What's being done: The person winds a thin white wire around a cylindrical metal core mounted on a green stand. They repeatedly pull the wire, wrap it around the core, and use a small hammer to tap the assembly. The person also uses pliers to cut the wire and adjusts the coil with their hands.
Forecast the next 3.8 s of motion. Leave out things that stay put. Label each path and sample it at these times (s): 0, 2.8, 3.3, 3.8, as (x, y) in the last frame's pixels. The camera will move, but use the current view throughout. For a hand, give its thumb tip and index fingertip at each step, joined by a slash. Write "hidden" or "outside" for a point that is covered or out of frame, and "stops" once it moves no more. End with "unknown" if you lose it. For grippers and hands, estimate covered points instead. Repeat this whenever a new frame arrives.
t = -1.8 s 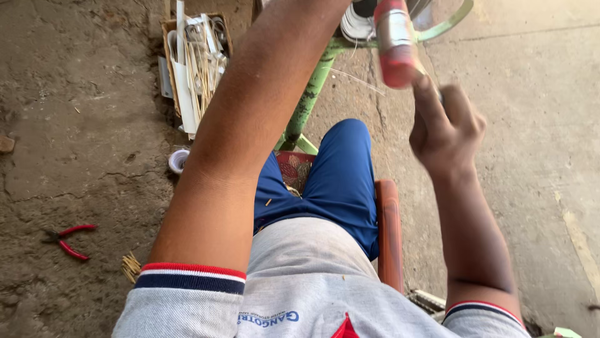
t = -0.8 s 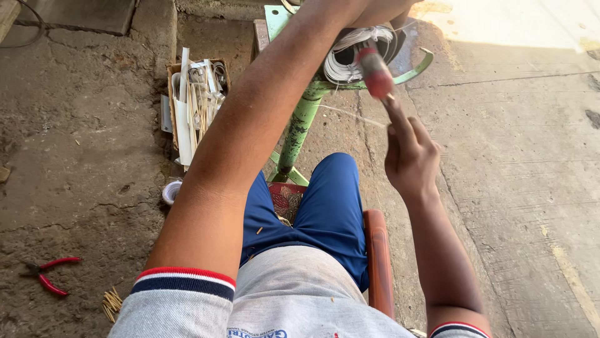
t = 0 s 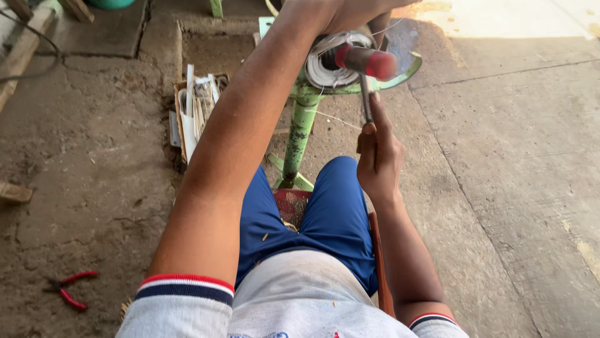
small red-tipped hammer: (365, 83) (350, 83) (398, 150) (391, 163)
cylindrical metal core with white wire coils: (345, 52) hidden hidden (347, 25)
green swivel stand: (309, 89) (309, 89) (307, 78) (306, 72)
right hand: (364, 128)/(368, 95) (364, 124)/(359, 94) (393, 175)/(402, 154) (388, 178)/(395, 161)

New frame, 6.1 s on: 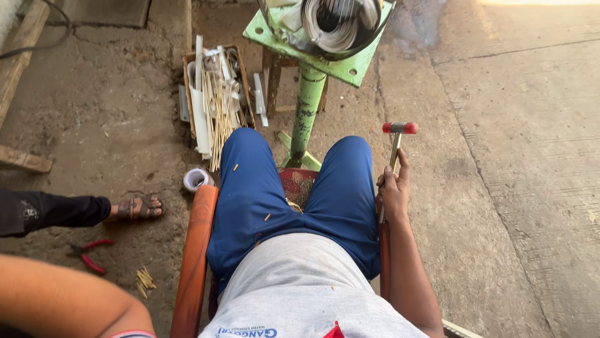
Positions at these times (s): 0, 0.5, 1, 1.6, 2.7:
small bundle of thin pale sticks: hidden hidden outside hidden (303, 189)

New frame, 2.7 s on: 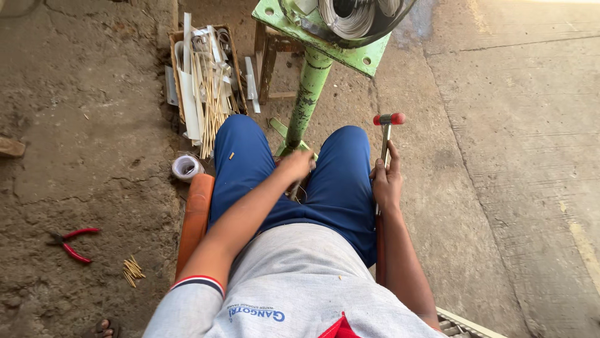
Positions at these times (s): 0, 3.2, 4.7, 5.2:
small red-tipped hammer: (386, 141) (356, 41) (371, 42) (397, 57)
left hand: (313, 161)/(311, 155) (314, 12)/(315, 9) (323, 1)/outside (325, 10)/(317, 5)
right hand: (379, 162)/(391, 143) (363, 100)/(371, 67) (397, 102)/(390, 62) (402, 109)/(395, 77)

